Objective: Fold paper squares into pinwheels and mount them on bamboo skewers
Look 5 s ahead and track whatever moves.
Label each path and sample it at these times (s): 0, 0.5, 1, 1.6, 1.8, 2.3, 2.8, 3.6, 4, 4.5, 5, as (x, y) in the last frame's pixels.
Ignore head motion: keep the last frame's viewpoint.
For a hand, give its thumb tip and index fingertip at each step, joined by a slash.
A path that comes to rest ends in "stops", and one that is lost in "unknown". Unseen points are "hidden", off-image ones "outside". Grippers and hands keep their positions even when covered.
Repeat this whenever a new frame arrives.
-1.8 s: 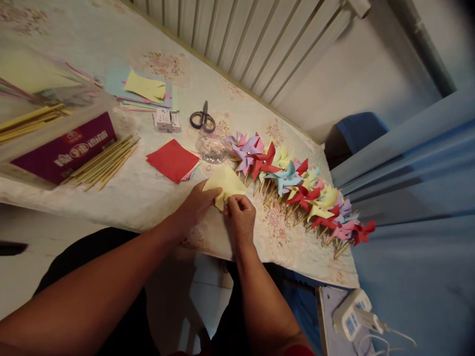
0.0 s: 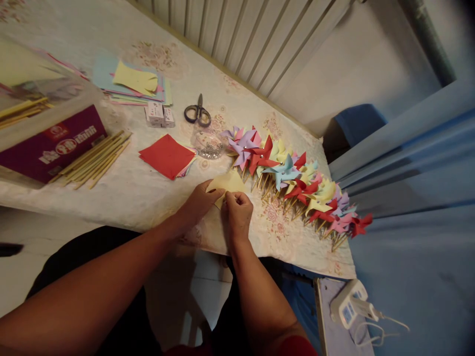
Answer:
yellow paper pinwheel: (229, 184) (229, 184) (229, 189) (230, 201) (230, 202) (243, 189) (239, 188) (225, 183) (219, 180) (225, 182) (228, 184)
left hand: (224, 190)/(227, 184) (225, 192)/(227, 185) (223, 193)/(227, 186) (224, 203)/(226, 201) (223, 204)/(223, 204) (226, 188)/(228, 192) (235, 194)/(236, 193) (222, 182)/(222, 185) (215, 180)/(213, 184) (221, 186)/(219, 190) (225, 191)/(223, 194)
right hand: (228, 193)/(228, 200) (228, 194)/(229, 201) (250, 188)/(252, 188) (226, 203)/(225, 198) (226, 205)/(223, 198) (239, 191)/(241, 184) (233, 191)/(234, 184) (240, 192)/(240, 193) (228, 198)/(225, 192) (225, 193)/(224, 198) (229, 194)/(227, 200)

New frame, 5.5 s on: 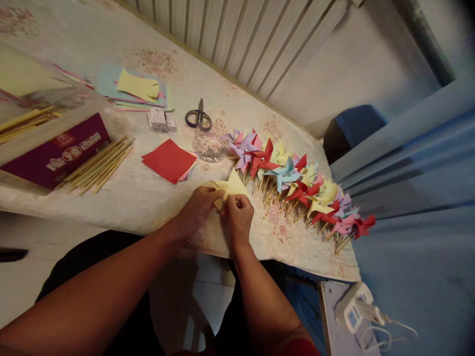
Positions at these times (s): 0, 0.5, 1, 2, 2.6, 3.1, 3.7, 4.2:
yellow paper pinwheel: (229, 188) (229, 187) (232, 200) (238, 195) (235, 192) (232, 193) (228, 191) (220, 186)
left hand: (226, 194)/(226, 196) (225, 192)/(226, 193) (229, 202)/(229, 202) (231, 194)/(232, 197) (237, 198)/(238, 199) (235, 197)/(237, 197) (230, 192)/(230, 195) (217, 185)/(217, 186)
right hand: (230, 197)/(229, 204) (236, 194)/(237, 198) (236, 199)/(234, 199) (236, 197)/(237, 196) (235, 195)/(235, 195) (233, 196)/(232, 194) (238, 194)/(237, 194) (230, 204)/(223, 199)

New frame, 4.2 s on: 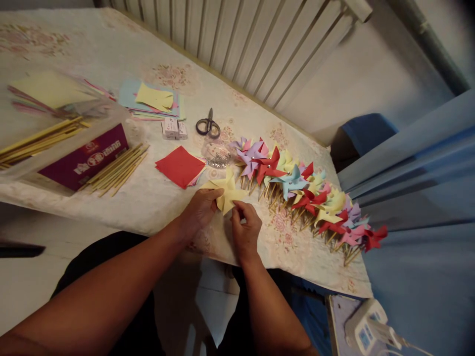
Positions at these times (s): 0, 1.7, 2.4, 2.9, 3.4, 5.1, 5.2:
yellow paper pinwheel: (228, 192) (233, 195) (234, 195) (233, 195) (236, 202) (227, 201) (224, 198)
left hand: (225, 190)/(225, 191) (234, 201)/(231, 205) (236, 203)/(235, 202) (235, 201)/(233, 204) (234, 208)/(233, 207) (221, 206)/(220, 208) (220, 204)/(217, 206)
right hand: (237, 210)/(231, 204) (237, 199)/(238, 208) (238, 200)/(239, 208) (243, 199)/(244, 205) (238, 205)/(239, 209) (248, 202)/(250, 204) (246, 205)/(246, 207)

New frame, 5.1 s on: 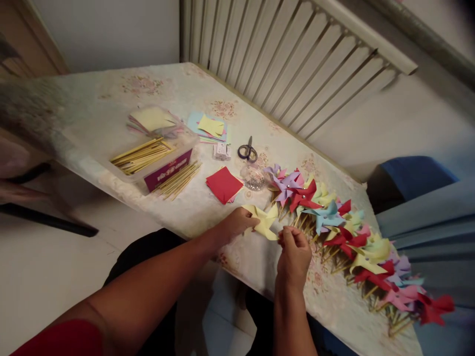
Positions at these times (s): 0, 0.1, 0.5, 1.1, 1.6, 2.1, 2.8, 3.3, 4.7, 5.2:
yellow paper pinwheel: (263, 222) (262, 219) (261, 219) (256, 217) (256, 215) (257, 210) (258, 205) (265, 207) (270, 210) (270, 209)
left hand: (258, 226)/(257, 227) (257, 224)/(254, 224) (255, 222)/(257, 222) (250, 220)/(253, 220) (251, 219)/(252, 218) unknown
right hand: (285, 227)/(285, 229) (283, 229)/(282, 232) (282, 189)/(280, 192) (253, 177)/(250, 178) (249, 177)/(249, 178) unknown

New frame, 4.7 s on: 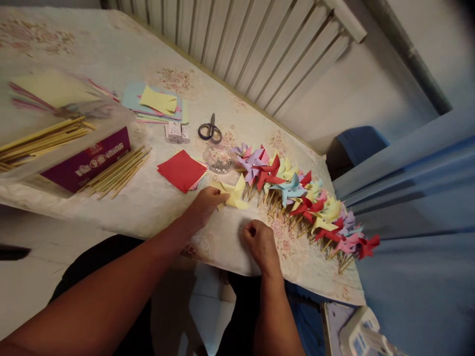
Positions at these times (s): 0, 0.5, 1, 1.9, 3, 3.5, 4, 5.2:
left hand: (232, 196)/(227, 201) (235, 200)/(227, 205) (235, 200)/(232, 204) (235, 201)/(230, 206) (229, 203)/(225, 207) (228, 202)/(223, 207) (230, 202)/(226, 207) (234, 207)/(235, 207)
right hand: (248, 230)/(244, 233) (240, 202)/(237, 207) (239, 202)/(236, 206) (238, 202)/(235, 207) (237, 203)/(234, 209) (235, 202)/(236, 207) (232, 203)/(235, 205) (235, 205)/(233, 202)

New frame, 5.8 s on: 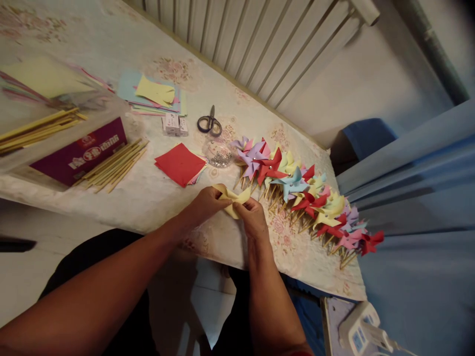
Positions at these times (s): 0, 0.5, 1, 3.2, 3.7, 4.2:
yellow paper pinwheel: (233, 200) (231, 201) (231, 202) hidden (218, 214) (176, 263)
right hand: (233, 203)/(231, 199) (227, 205)/(228, 203) (231, 204)/(231, 202) (75, 200)/(88, 203) outside (279, 346)/(265, 284)

